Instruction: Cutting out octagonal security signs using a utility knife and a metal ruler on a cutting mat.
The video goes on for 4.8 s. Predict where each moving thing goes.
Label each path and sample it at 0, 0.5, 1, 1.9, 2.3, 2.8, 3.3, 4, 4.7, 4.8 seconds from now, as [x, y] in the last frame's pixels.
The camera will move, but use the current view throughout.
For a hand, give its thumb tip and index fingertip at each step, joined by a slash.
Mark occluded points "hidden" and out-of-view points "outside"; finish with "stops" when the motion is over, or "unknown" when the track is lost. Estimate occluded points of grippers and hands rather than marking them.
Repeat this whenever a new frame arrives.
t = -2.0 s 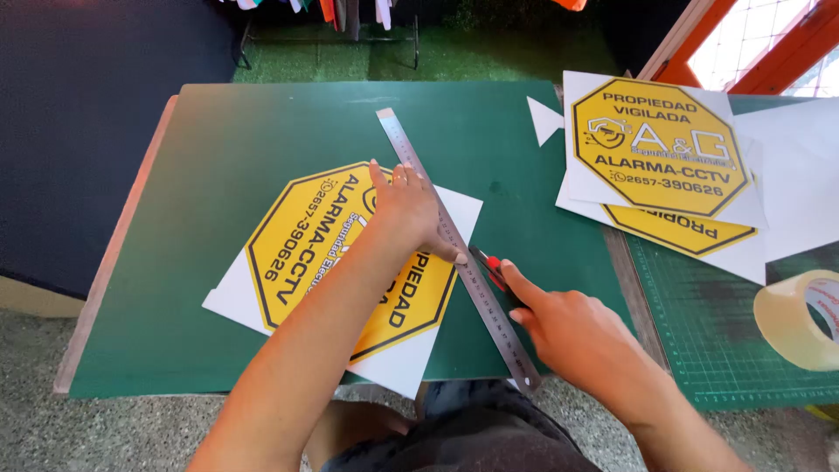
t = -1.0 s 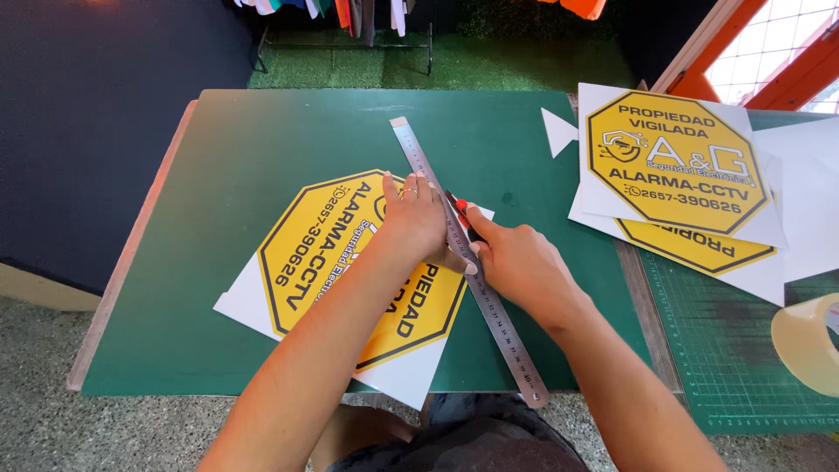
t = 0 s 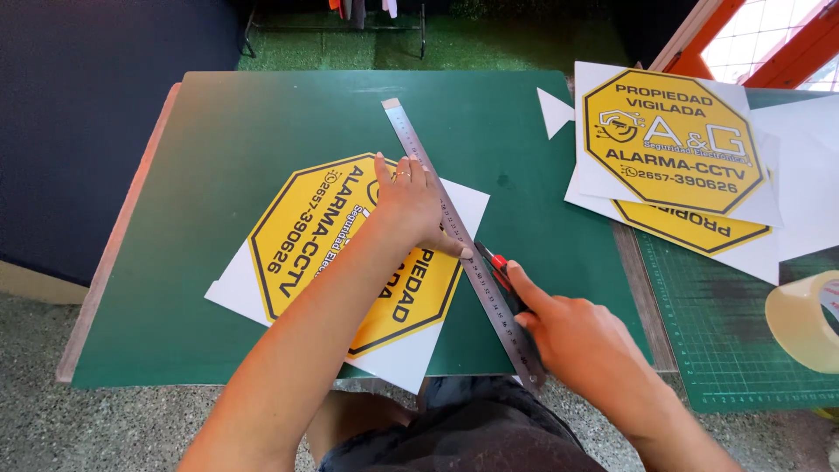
red and black utility knife: [506, 279] [474, 206] [460, 202] [494, 265] [519, 272] [459, 207] [450, 200] [459, 198] [465, 198] [467, 197]
left hand: [473, 260]/[428, 167] [462, 255]/[427, 179] [425, 211]/[431, 176] [469, 257]/[430, 168] [468, 260]/[429, 166] [442, 229]/[429, 173] [433, 236]/[429, 176] [427, 233]/[432, 173] [434, 245]/[429, 177] [435, 243]/[429, 176]
right hand: [524, 317]/[511, 269] [480, 228]/[475, 184] [462, 231]/[455, 197] [509, 309]/[492, 255] [538, 304]/[523, 255] [474, 230]/[466, 196] stops

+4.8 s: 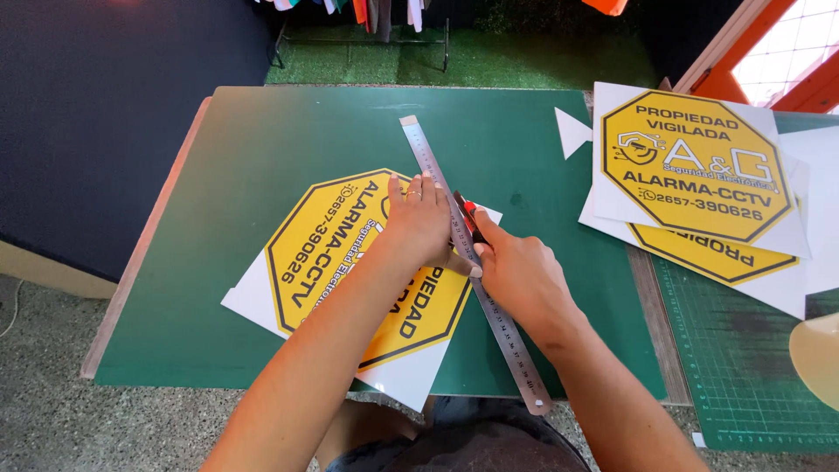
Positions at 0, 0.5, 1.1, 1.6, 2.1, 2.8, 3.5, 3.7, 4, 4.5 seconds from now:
yellow octagonal security sign: [368, 273] [368, 273] [368, 273] [368, 273] [368, 273] [372, 274] [371, 278] [353, 279] [360, 223] [449, 254]
metal ruler: [472, 262] [471, 264] [473, 260] [474, 261] [488, 260] [548, 254] [556, 258] stops
red and black utility knife: [475, 224] [475, 229] [510, 292] [552, 272] [621, 285] stops
left hand: [448, 259]/[444, 193] [478, 278]/[441, 198] [479, 275]/[443, 194] [484, 273]/[446, 182] [479, 282]/[462, 187] [461, 269]/[462, 198] [458, 263]/[449, 201] [437, 240]/[425, 195] [439, 156]/[434, 138] [436, 354]/[458, 331]
right hand: [482, 247]/[477, 214] [487, 256]/[477, 225] [528, 340]/[514, 293] [515, 330]/[576, 256] [525, 305]/[599, 237] [603, 298]/[623, 255] [495, 275]/[495, 247] [472, 262]/[478, 243] [461, 198]/[457, 207] [489, 335]/[474, 328]

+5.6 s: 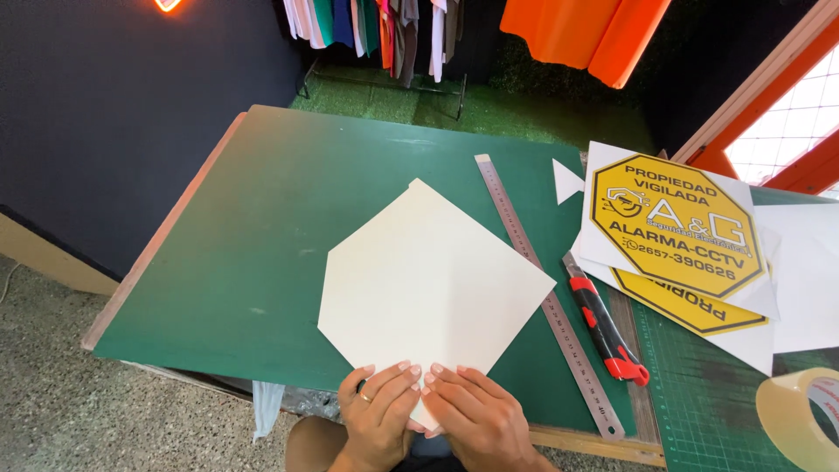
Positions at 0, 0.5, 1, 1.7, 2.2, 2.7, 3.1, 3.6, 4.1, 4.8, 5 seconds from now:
yellow octagonal security sign: [427, 291] [426, 293] [425, 289] [425, 298] [426, 293] [424, 297] [426, 299] [426, 301] [421, 309] [334, 184] [333, 219]
metal ruler: [541, 288] [541, 288] [541, 288] [541, 288] [541, 288] [541, 288] [541, 288] [541, 288] [541, 288] [541, 288] [533, 269]
white triangular offcut: hidden hidden hidden hidden [427, 383] [612, 272] [607, 192] [562, 187] [563, 177] stops
left hand: [426, 425]/[419, 393] [414, 414]/[417, 397] [425, 385]/[417, 368] [408, 415]/[422, 400] [417, 398]/[417, 370] [437, 346]/[429, 291] [438, 348]/[429, 293] [435, 349]/[428, 299] [349, 388]/[406, 363] [249, 87]/[246, 95] [269, 127]/[264, 138]
right hand: [430, 408]/[425, 396] [437, 416]/[430, 402] [429, 375]/[432, 357] [434, 436]/[432, 412] [458, 385]/[445, 387] [632, 300]/[684, 239] [613, 194]/[626, 178] [564, 176]/[584, 170] [608, 245]/[605, 242] [567, 464]/[565, 376] [556, 432]/[550, 382]

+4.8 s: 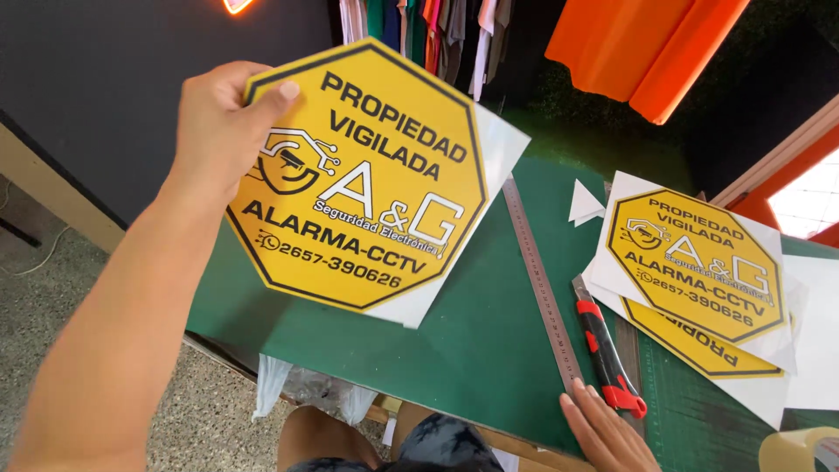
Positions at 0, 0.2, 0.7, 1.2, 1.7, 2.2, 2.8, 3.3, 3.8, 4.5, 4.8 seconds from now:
yellow octagonal security sign: [357, 181] [353, 214] [359, 258] [375, 268] [382, 276] stops
metal ruler: [540, 288] [538, 286] [540, 296] [536, 288] [470, 296] [475, 294] [480, 290] [480, 287] [479, 288] [473, 298] [476, 298]
red and black utility knife: [604, 350] [604, 350] [604, 350] [604, 350] [604, 350] [604, 350] [604, 350] [604, 350] [604, 350] [592, 335] [590, 317]
left hand: [292, 84]/[288, 90] [305, 122]/[300, 132] [342, 204]/[318, 181] [429, 279]/[417, 214] [456, 241]/[457, 213] [469, 272]/[463, 229] [470, 271]/[462, 223] [471, 270]/[462, 222] [470, 269]/[461, 223] [482, 301]/[459, 223] [475, 296]/[458, 225]
right hand: outside/[559, 398] [543, 453]/[543, 401] [544, 462]/[544, 416] [547, 438]/[536, 413] [488, 417]/[451, 404] [484, 459]/[473, 399] [487, 455]/[479, 397] [485, 455]/[479, 396] [485, 456]/[480, 396] [577, 368]/[613, 326] [581, 332]/[595, 315]

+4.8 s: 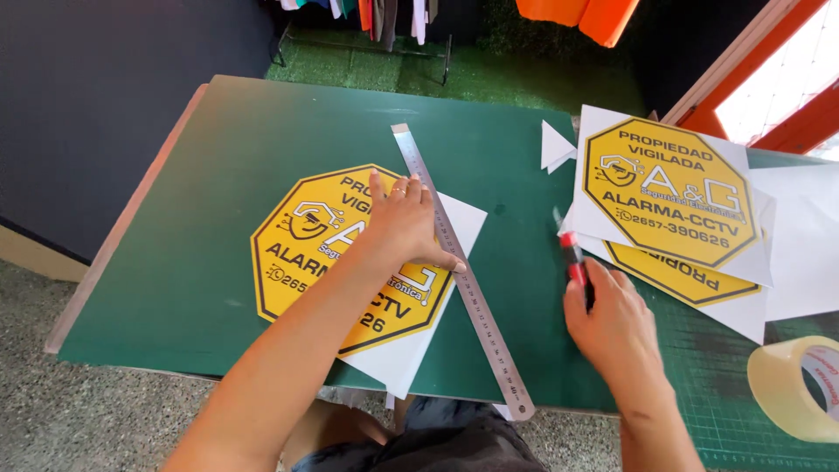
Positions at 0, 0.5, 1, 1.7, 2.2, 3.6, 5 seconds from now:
red and black utility knife: [577, 267] [472, 211] [460, 215] [476, 261] [502, 291] [456, 221] [459, 218]
right hand: [569, 285]/[581, 264] [471, 233]/[476, 193] [466, 223]/[464, 205] [488, 278]/[473, 256] [511, 319]/[506, 282] [461, 246]/[454, 216] [460, 241]/[457, 207]

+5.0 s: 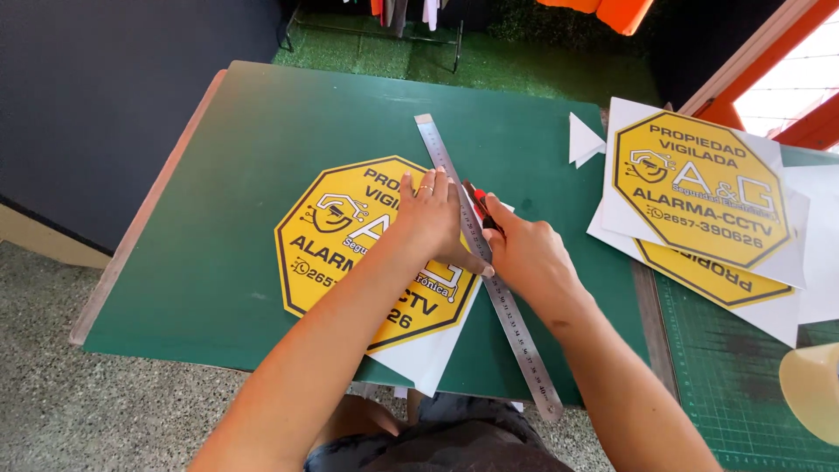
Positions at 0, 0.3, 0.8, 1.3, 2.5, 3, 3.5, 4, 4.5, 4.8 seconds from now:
red and black utility knife: [485, 212] [485, 213] [501, 247] [541, 293] [502, 251] [523, 291] [533, 294] [524, 239] [493, 212] [487, 212]
left hand: [489, 276]/[453, 186] [487, 274]/[453, 187] [485, 277]/[452, 191] [489, 277]/[454, 179] [488, 274]/[455, 188] [488, 275]/[454, 177] [478, 272]/[455, 181] [485, 273]/[453, 188] [481, 268]/[454, 187] [465, 242]/[455, 185]
right hand: [486, 235]/[482, 200] [489, 237]/[480, 207] [513, 275]/[500, 236] [554, 322]/[540, 272] [515, 279]/[500, 240] [535, 328]/[519, 277] [544, 322]/[542, 278] [531, 265]/[534, 217] [489, 237]/[487, 199] [486, 237]/[481, 201]

